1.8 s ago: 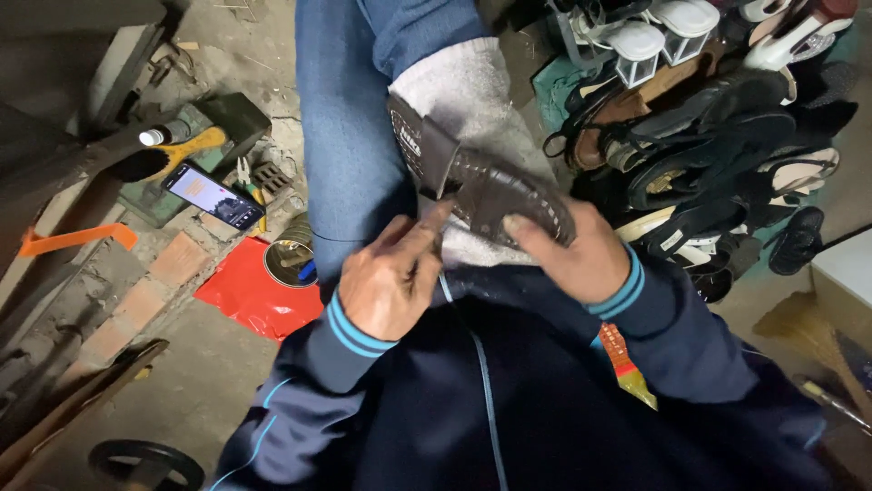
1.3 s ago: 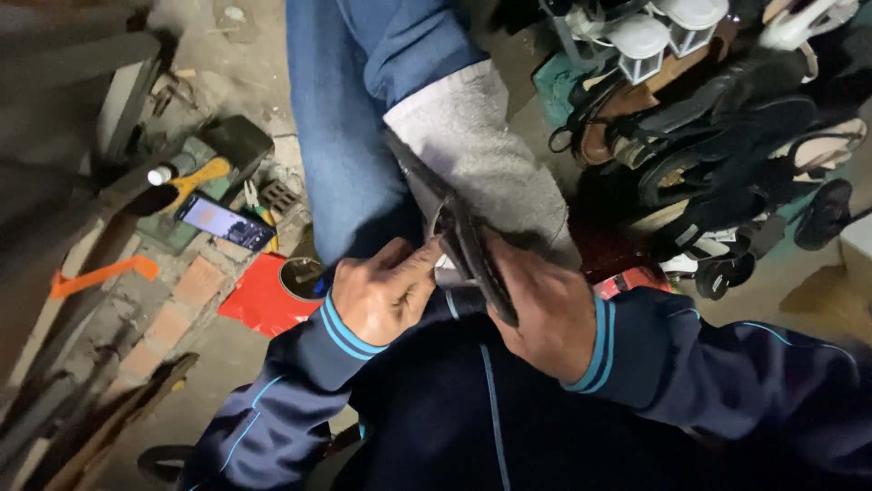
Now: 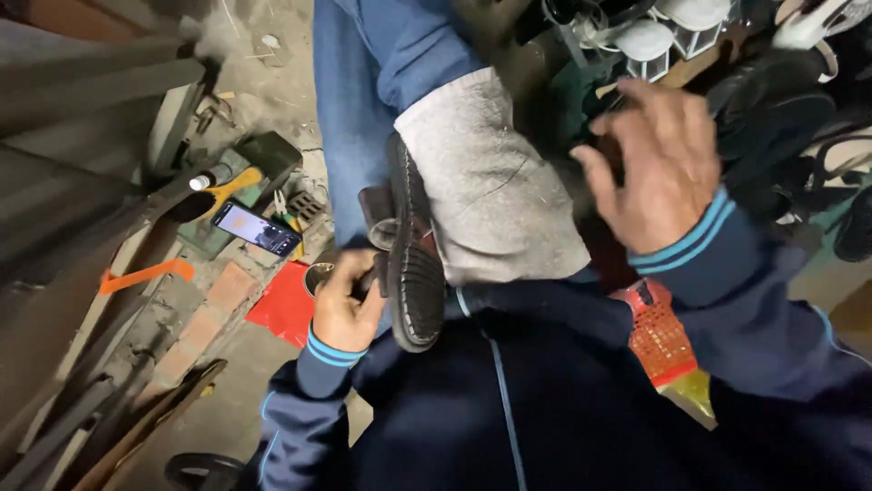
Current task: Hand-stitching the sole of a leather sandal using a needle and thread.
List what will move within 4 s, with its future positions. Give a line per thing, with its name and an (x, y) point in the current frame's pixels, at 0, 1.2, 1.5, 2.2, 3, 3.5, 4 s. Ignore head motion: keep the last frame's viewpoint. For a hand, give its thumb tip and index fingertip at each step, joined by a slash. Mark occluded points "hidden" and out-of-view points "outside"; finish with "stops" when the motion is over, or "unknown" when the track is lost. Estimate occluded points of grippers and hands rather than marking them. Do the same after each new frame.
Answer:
dark brown leather sandal: (410, 241) (425, 251) (419, 252) (394, 237) (442, 205) (449, 203) (452, 201)
stitching needle awl: (367, 281) (373, 271) (375, 269) (359, 265) (373, 241) (413, 246) (377, 250)
thin black thread: hidden hidden hidden (385, 235) (392, 217) (394, 221) (397, 225)
left hand: (385, 281)/(378, 262) (411, 253)/(408, 259) (389, 263)/(377, 273) (373, 256)/(379, 279) (387, 227)/(399, 255) (434, 240)/(444, 238) (402, 239)/(405, 247)
right hand: (588, 150)/(603, 128) (460, 247)/(436, 211) (458, 242)/(440, 207) (476, 300)/(465, 316) (486, 222)/(478, 179) (496, 222)/(490, 186) (499, 224)/(497, 206)

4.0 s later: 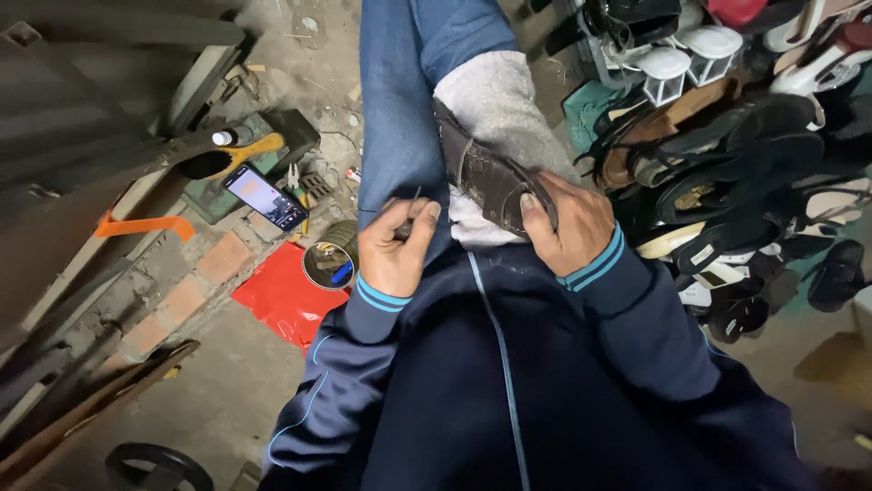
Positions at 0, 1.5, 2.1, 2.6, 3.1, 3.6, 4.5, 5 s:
dark brown leather sandal: (490, 172) (491, 185) (491, 181) (486, 180) (483, 180) (467, 196) (473, 190) (436, 199)
stitching needle awl: (407, 217) (441, 223) (446, 210) (442, 219) (444, 231) (445, 245) (445, 244) (202, 327)
thin black thread: (433, 191) (383, 215) (373, 220) (368, 219) (369, 226) (384, 227) (382, 224) (394, 234)
left hand: (433, 209)/(435, 217) (466, 230)/(447, 216) (450, 209)/(447, 193) (451, 211)/(451, 208) (453, 218)/(450, 221) (449, 249)/(450, 244) (457, 235)/(460, 238) (228, 323)/(236, 340)
right hand: (529, 202)/(527, 188) (526, 212)/(533, 239) (541, 200)/(533, 226) (523, 201)/(545, 247) (522, 198)/(544, 241) (496, 230)/(529, 259) (509, 221)/(536, 244) (677, 196)/(667, 218)

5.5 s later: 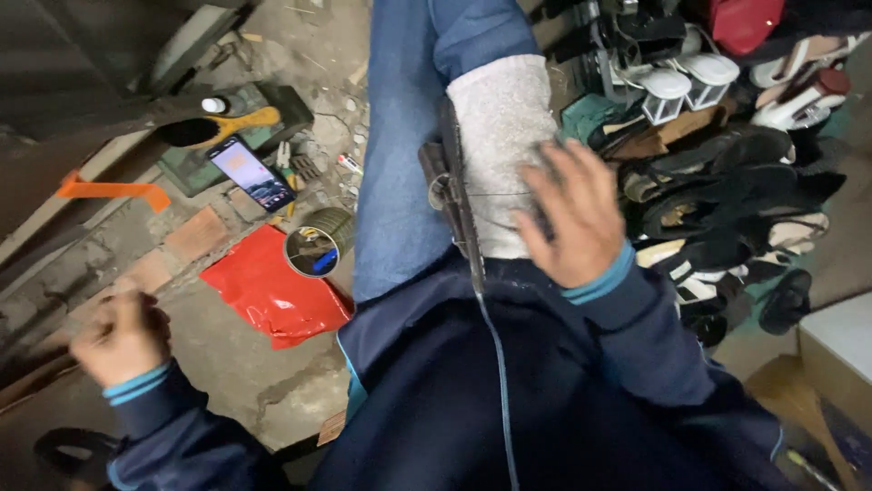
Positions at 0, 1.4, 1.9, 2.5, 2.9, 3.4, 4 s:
dark brown leather sandal: (455, 195) (524, 189) (552, 166) (533, 170) stops
stitching needle awl: hidden (487, 249) (487, 227) (467, 221) (490, 218) (509, 192) (512, 194)
thin black thread: (497, 194) (393, 226) stops
left hand: (124, 288)/(145, 303) (500, 238)/(509, 212) (491, 245)/(503, 208) (461, 251)/(469, 221) (483, 243)/(497, 216) (505, 218)/(519, 188) (506, 222)/(522, 194)
right hand: (515, 211)/(523, 164) (557, 231)/(581, 266) (608, 182)/(591, 198) (579, 190)/(577, 195) (567, 194)/(567, 197) (572, 199)/(566, 196) (571, 201)/(563, 192)

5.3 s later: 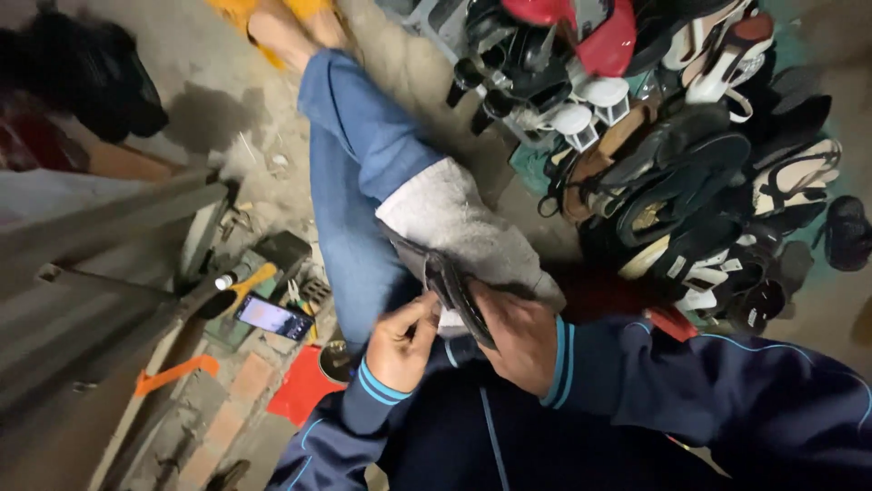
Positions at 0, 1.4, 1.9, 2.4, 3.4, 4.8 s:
dark brown leather sandal: (440, 280) (357, 341) (366, 398) (337, 436) (379, 322) (378, 316)
stitching needle awl: (422, 314) hidden hidden hidden hidden (349, 356)
left hand: (431, 313)/(446, 312) (361, 354)/(367, 328) (360, 410)/(374, 387) (341, 435)/(351, 412) (382, 337)/(399, 315) (365, 356)/(366, 372)
right hand: (476, 320)/(462, 275) (454, 444)/(462, 415) (432, 434)/(388, 379) (461, 392)/(449, 393) (430, 311)/(416, 300) (447, 341)/(434, 354)

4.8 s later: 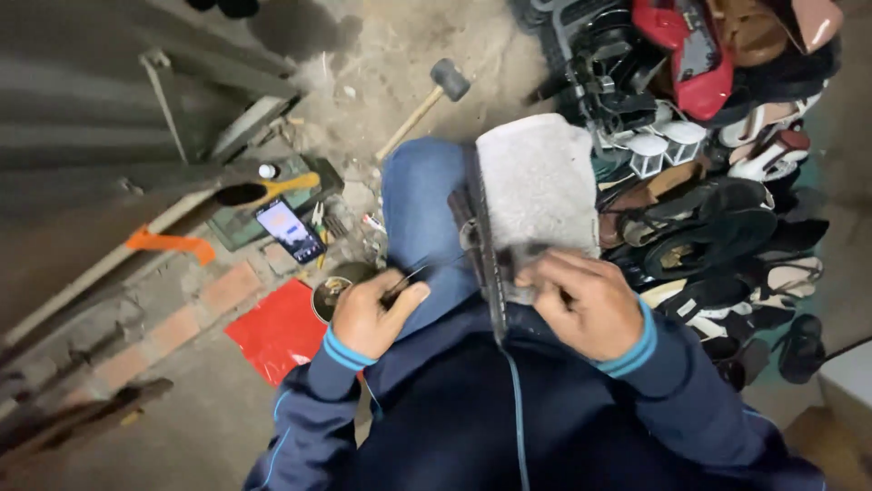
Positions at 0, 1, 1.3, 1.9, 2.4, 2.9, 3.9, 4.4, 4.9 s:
dark brown leather sandal: (480, 239) (508, 226) (508, 220) (515, 219) (523, 228) (516, 223) (476, 229) (476, 229) (485, 229)
stitching needle awl: (403, 284) (454, 276) (499, 263) (502, 253) (423, 323) (228, 318) (468, 288) (470, 287) (481, 289)
thin black thread: (439, 262) (387, 275) (390, 273) (394, 275) (430, 281) (402, 270) (394, 258) stops
left hand: (423, 286)/(410, 306) (475, 270)/(479, 269) (494, 242)/(496, 231) (495, 240)/(495, 228) (452, 328)/(449, 337) (246, 310)/(229, 309) (486, 281)/(492, 277) (486, 275)/(496, 269) (497, 281)/(507, 276)
right hand: (542, 275)/(519, 287) (570, 250)/(540, 243) (574, 245)/(540, 226) (574, 247)/(541, 241) (585, 254)/(555, 249) (575, 258)/(562, 255) (615, 227)/(637, 197) (579, 263)/(572, 289) (502, 315)/(540, 277)

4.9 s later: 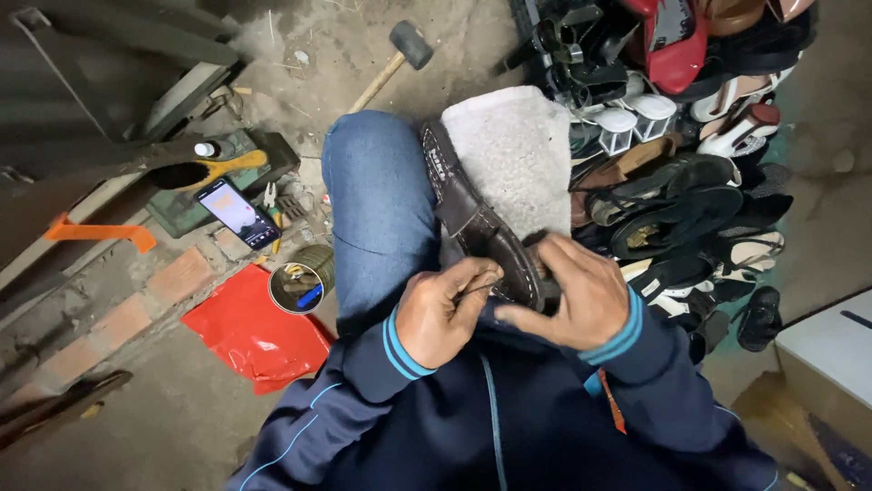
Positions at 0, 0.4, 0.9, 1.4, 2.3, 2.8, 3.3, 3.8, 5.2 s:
dark brown leather sandal: (478, 221) (512, 214) (519, 201) (517, 200) (523, 233) (496, 249) (503, 248) (497, 244) (472, 237)
stitching needle awl: (473, 289) (453, 283) (516, 239) (536, 222) (492, 257) (464, 284) (472, 286) hidden (490, 239)
left hand: (490, 281)/(502, 274) (476, 274)/(486, 262) (507, 279)/(520, 240) (520, 258)/(541, 228) (465, 288)/(496, 250) (463, 306)/(476, 280) (470, 296)/(482, 277) (469, 293)/(485, 268) (457, 258)/(460, 255)
right hand: (494, 315)/(537, 273) (569, 258)/(582, 289) (586, 231)/(582, 250) (581, 229)/(570, 242) (531, 292)/(548, 254) (513, 311)/(525, 287) (527, 308)/(538, 268) (529, 307)/(537, 262) (558, 288)/(543, 289)

